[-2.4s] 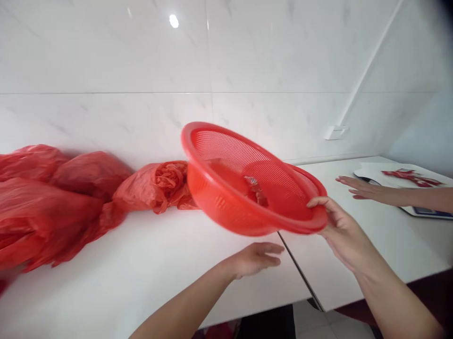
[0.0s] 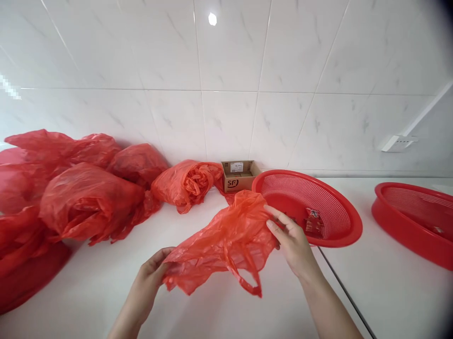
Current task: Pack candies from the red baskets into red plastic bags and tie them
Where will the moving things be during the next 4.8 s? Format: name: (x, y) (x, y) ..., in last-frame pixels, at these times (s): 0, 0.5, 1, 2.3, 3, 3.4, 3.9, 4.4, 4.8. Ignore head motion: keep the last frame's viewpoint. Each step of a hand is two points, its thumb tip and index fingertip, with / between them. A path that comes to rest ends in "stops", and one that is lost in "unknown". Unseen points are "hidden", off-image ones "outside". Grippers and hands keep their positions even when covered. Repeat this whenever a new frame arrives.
red plastic bag: (225, 243) (219, 260) (221, 255) (232, 258) (259, 286) (263, 282) (258, 274) (251, 276) (252, 276)
gold-red and dark wrapped candies: (286, 220) (286, 220) (286, 220) (286, 220) (287, 217) (291, 202) (249, 268) stops
red wrapped candies: (314, 222) (314, 222) (314, 222) (314, 222) (314, 222) (314, 222) (314, 222) (313, 215) (314, 211)
left hand: (179, 257)/(183, 254) (188, 258)/(190, 257) (228, 282)/(191, 240) (190, 259)/(205, 236) (223, 271)/(223, 252) (230, 271)/(229, 249) (228, 273)/(228, 241) (211, 257)/(202, 242) (209, 264)/(197, 247)
right hand: (269, 220)/(266, 206) (237, 248)/(222, 238) (243, 256)/(229, 233) (266, 279)/(257, 258) (282, 224)/(280, 216) (289, 196)/(279, 187) (263, 242)/(249, 232) (306, 240)/(298, 226) (310, 217)/(309, 211)

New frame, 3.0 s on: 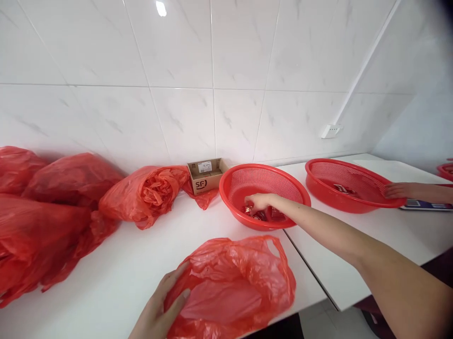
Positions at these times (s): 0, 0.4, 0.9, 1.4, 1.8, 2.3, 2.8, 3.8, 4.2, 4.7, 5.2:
red plastic bag: (230, 286) (233, 280) (229, 273) (223, 277) (224, 277) (224, 277) (223, 273) (221, 279) (222, 278) (212, 288) (192, 266)
gold-red and dark wrapped candies: (253, 209) (249, 196) (219, 271) (219, 271) (219, 271) (219, 271) (219, 271) (219, 271) (219, 271) (219, 271) hidden
red wrapped candies: (276, 215) (276, 215) (276, 215) (275, 202) (276, 198) (262, 187) (206, 288) (206, 288) (206, 288) (206, 288) hidden
red and orange wrapped candies: hidden hidden (256, 217) (256, 217) (256, 217) (256, 217) hidden hidden (249, 189) (209, 269) hidden
left hand: (190, 284)/(192, 262) (198, 281)/(198, 257) (199, 283)/(197, 248) (176, 273)/(168, 257) (174, 281)/(163, 264) (178, 283)/(165, 266) (179, 284)/(174, 264) (176, 288)/(172, 269) (170, 291)/(164, 272) (171, 291)/(167, 268) (113, 260)/(109, 236)
right hand: (251, 217)/(248, 209) (247, 191)/(239, 183) (230, 241)/(216, 234) (272, 227)/(265, 215) (274, 204)/(273, 199) (263, 195)/(263, 186) (235, 217)/(230, 213) unknown

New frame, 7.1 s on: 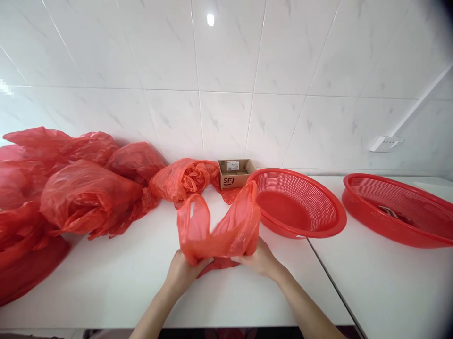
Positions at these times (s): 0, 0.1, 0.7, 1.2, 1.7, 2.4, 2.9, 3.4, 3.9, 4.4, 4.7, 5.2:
red plastic bag: (219, 234) (217, 234) (219, 256) (207, 256) (219, 239) (226, 230) (229, 237) (231, 239) (232, 243) (231, 235) (231, 237) (232, 247)
right hand: (231, 255)/(231, 241) (237, 251)/(237, 236) (251, 216)/(247, 200) (269, 171)/(268, 171) (231, 174)/(226, 164) (237, 183)/(225, 179) (268, 207)/(269, 219) (248, 228)/(250, 218) (253, 233)/(255, 232) (239, 227)/(239, 217) (248, 231)/(242, 216) (249, 238)/(245, 223)

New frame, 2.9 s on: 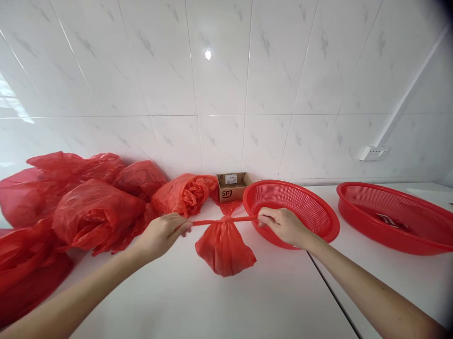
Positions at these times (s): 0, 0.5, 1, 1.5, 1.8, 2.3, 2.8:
red plastic bag: (225, 246) (228, 249) (231, 255) (230, 247) (230, 249) (231, 259) (233, 273)
left hand: (193, 225)/(191, 239) (206, 238)/(211, 239) (216, 245)/(224, 236) (217, 238)/(222, 230) (212, 242)/(217, 226) (209, 255)/(215, 244) (220, 267)/(232, 262)
right hand: (261, 217)/(262, 228) (245, 238)/(247, 229) (251, 244)/(253, 243) (237, 238)/(238, 229) (247, 242)/(240, 228) (247, 250)/(244, 235) (242, 252)/(237, 255)

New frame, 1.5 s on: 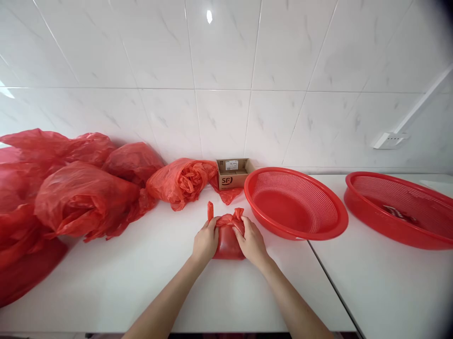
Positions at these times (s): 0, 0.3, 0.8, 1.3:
red plastic bag: (228, 237) (228, 240) (229, 249) (230, 264)
left hand: (215, 228)/(220, 219) (210, 232)/(215, 215) (206, 245)/(213, 233) (217, 257)/(230, 252)
right hand: (236, 229)/(237, 219) (246, 233)/(240, 218) (246, 240)/(243, 225) (240, 242)/(235, 245)

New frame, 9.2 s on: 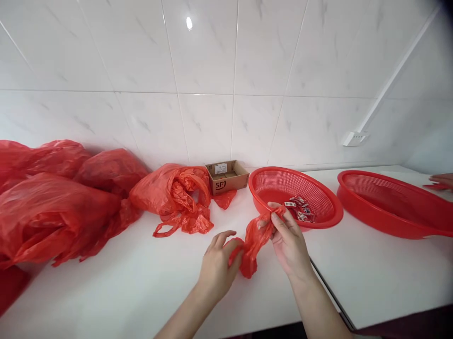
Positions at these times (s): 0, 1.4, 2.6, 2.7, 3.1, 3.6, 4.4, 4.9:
red plastic bag: (253, 240) (247, 253) (263, 263) (264, 264) (273, 275) (261, 261) (259, 256) (254, 253)
red candies with white labels: (292, 203) (292, 203) (294, 193) (294, 188) (262, 236) (256, 233) stops
red and white wrapped candies: (304, 213) (304, 213) (304, 213) (304, 213) (304, 213) (305, 214) (261, 226) (254, 250)
left hand: (240, 255)/(247, 251) (212, 252)/(215, 232) unknown
right hand: (274, 213)/(270, 205) (260, 263)/(249, 242) (288, 198)/(290, 197) (288, 190)/(289, 193) (263, 261)/(256, 246) (296, 212)/(290, 198) (265, 219)/(264, 220) (260, 216)/(250, 217)

